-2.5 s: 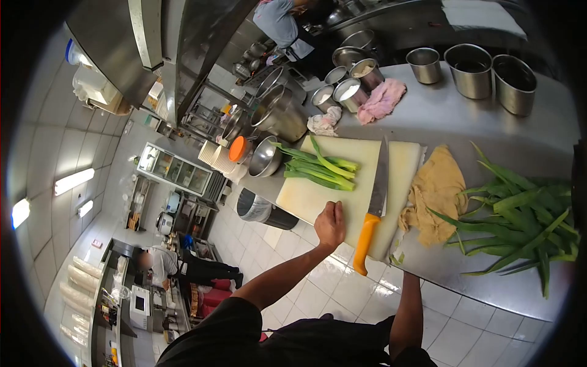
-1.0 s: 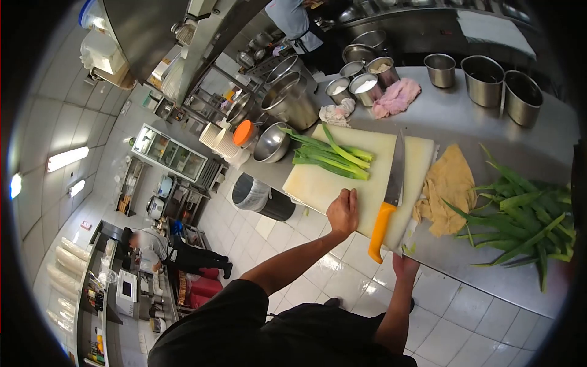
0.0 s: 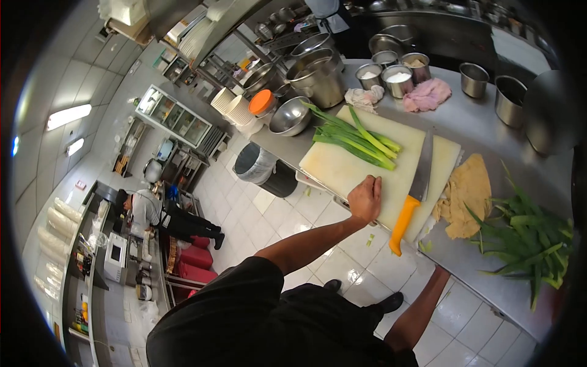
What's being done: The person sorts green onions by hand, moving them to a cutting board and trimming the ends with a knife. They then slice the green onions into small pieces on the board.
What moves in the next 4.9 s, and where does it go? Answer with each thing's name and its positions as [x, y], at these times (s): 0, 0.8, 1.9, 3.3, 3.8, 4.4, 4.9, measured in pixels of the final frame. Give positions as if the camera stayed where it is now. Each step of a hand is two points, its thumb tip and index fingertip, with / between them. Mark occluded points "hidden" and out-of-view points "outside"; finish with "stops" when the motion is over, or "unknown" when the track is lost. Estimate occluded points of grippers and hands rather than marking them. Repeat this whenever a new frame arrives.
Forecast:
long knife with orange handle: [416, 192] [416, 192] [416, 192] [416, 192] [416, 192] [416, 220] outside
chef's knife with orange handle: hidden hidden [422, 266] [456, 316] [465, 188] stops
left hand: [379, 180]/[373, 188] [379, 179]/[374, 187] [382, 179]/[374, 190] [377, 186]/[377, 187] [364, 210]/[366, 208] [371, 201]/[373, 201] [393, 194]/[393, 192]
right hand: [462, 243]/[456, 232] [464, 246]/[458, 235] [459, 240]/[452, 229] [424, 343]/[438, 333] [450, 203]/[465, 199] [388, 253]/[415, 238] outside

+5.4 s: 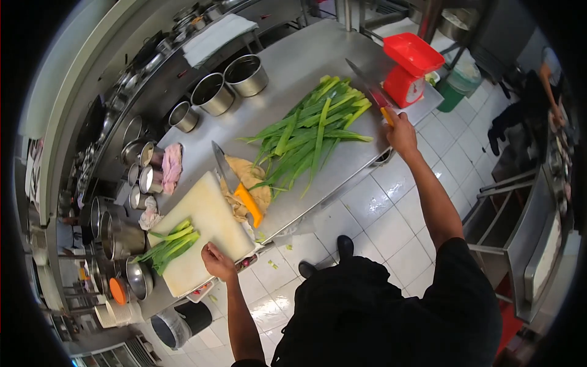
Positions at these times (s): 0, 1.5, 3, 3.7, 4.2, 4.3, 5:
bunch of green onions: hidden hidden [326, 82] [246, 55] [115, 186] [90, 233] [162, 242]
single green onion stalk: [320, 135] [320, 135] [320, 135] [320, 135] [320, 135] [320, 135] [265, 166]
left hand: [210, 243]/[209, 244] [249, 148]/[245, 141] [344, 86]/[327, 79] [236, 27]/[229, 25] [102, 176]/[87, 172] [81, 221]/[67, 216] [180, 229]/[172, 215]
right hand: [389, 126]/[389, 108] [341, 200]/[343, 197] [354, 138]/[355, 129] [349, 135]/[350, 128] [317, 108]/[324, 96] [320, 104]/[327, 93] [297, 108]/[306, 91]

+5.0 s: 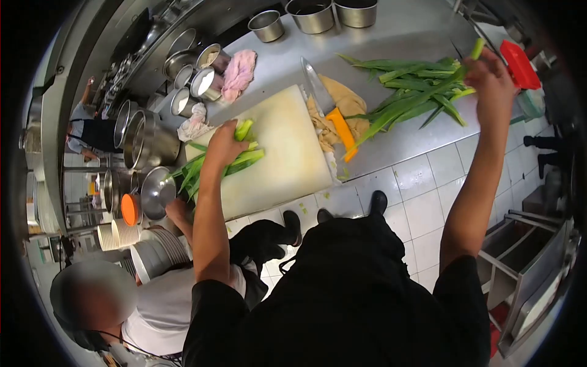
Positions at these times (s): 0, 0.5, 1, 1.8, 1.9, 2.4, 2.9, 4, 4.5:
chef's knife with orange handle: [329, 108] [329, 108] [329, 108] [330, 111] [330, 110] [323, 154] [307, 168] [320, 172] [317, 171]
bunch of green onions: [215, 154] [215, 160] [251, 148] [247, 153] stops
single green onion stalk: [429, 95] [280, 189] [256, 167] hidden hidden hidden hidden hidden hidden
left hand: [245, 142]/[238, 123] [246, 163]/[242, 135] [275, 167]/[270, 116] [279, 169]/[268, 117] [280, 169]/[267, 118] [283, 167]/[266, 120] [283, 163]/[268, 122] [283, 153]/[274, 121] [290, 154]/[277, 119]
right hand: [468, 59]/[471, 50] [293, 166]/[302, 157] [287, 161]/[285, 160] [342, 139]/[346, 127] [340, 135]/[345, 122] [337, 193]/[340, 158] [327, 210]/[327, 175] [326, 206]/[330, 183] [321, 206]/[327, 184]

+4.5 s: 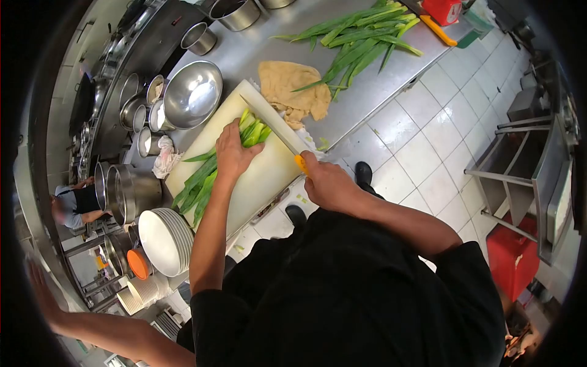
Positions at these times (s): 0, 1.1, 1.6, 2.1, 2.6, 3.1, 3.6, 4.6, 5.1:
chef's knife with orange handle: [293, 150] [297, 152] [294, 153] [297, 162] [294, 159] [272, 129] [261, 132] [262, 137] [270, 137]
bunch of green onions: [218, 163] [221, 168] [220, 170] [221, 172] [219, 171] [216, 171] [215, 177] stops
left hand: [262, 146]/[237, 118] [245, 124]/[243, 120] [244, 125]/[241, 120] [245, 124]/[243, 120] [245, 125]/[243, 121] [244, 124]/[243, 121] [244, 126]/[243, 123] [245, 129]/[244, 128] [246, 130]/[245, 128]
right hand: [311, 181]/[307, 157] [311, 179]/[311, 159] [310, 178]/[309, 160] [315, 192]/[312, 170] [306, 184]/[309, 171] [278, 150]/[283, 142] [267, 156]/[275, 147] [266, 160]/[275, 155] [280, 164]/[280, 153]

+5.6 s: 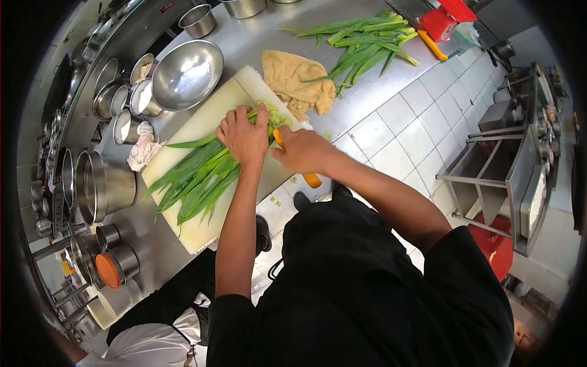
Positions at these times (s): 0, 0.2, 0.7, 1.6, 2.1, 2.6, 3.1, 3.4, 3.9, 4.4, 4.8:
chef's knife with orange handle: [271, 125] [271, 128] [271, 128] [271, 128] [271, 128] [273, 122] [270, 131] [282, 146] [268, 118] [271, 137] [272, 122]
bunch of green onions: [209, 162] [208, 163] [210, 162] [214, 160] [212, 163] [211, 168] [205, 171] stops
tan cloth: [297, 82] [290, 80] [294, 55] [304, 50] stops
left hand: [263, 107]/[250, 110] [262, 108]/[250, 111] [263, 109]/[251, 111] [263, 109]/[251, 111] [261, 110]/[250, 112] [242, 115]/[243, 116] [245, 116]/[246, 118] [245, 115]/[245, 117] [245, 117]/[245, 119] [245, 120]/[246, 120] [244, 122]/[244, 122]
right hand: [280, 147]/[287, 135] [298, 86]/[303, 79] [298, 31]/[301, 28] [328, 140]/[318, 135] [345, 147]/[338, 130] [282, 149]/[284, 132] [274, 156]/[285, 144] [287, 170]/[295, 157] [273, 139]/[279, 130] [277, 160]/[285, 153] [278, 144]/[283, 134]

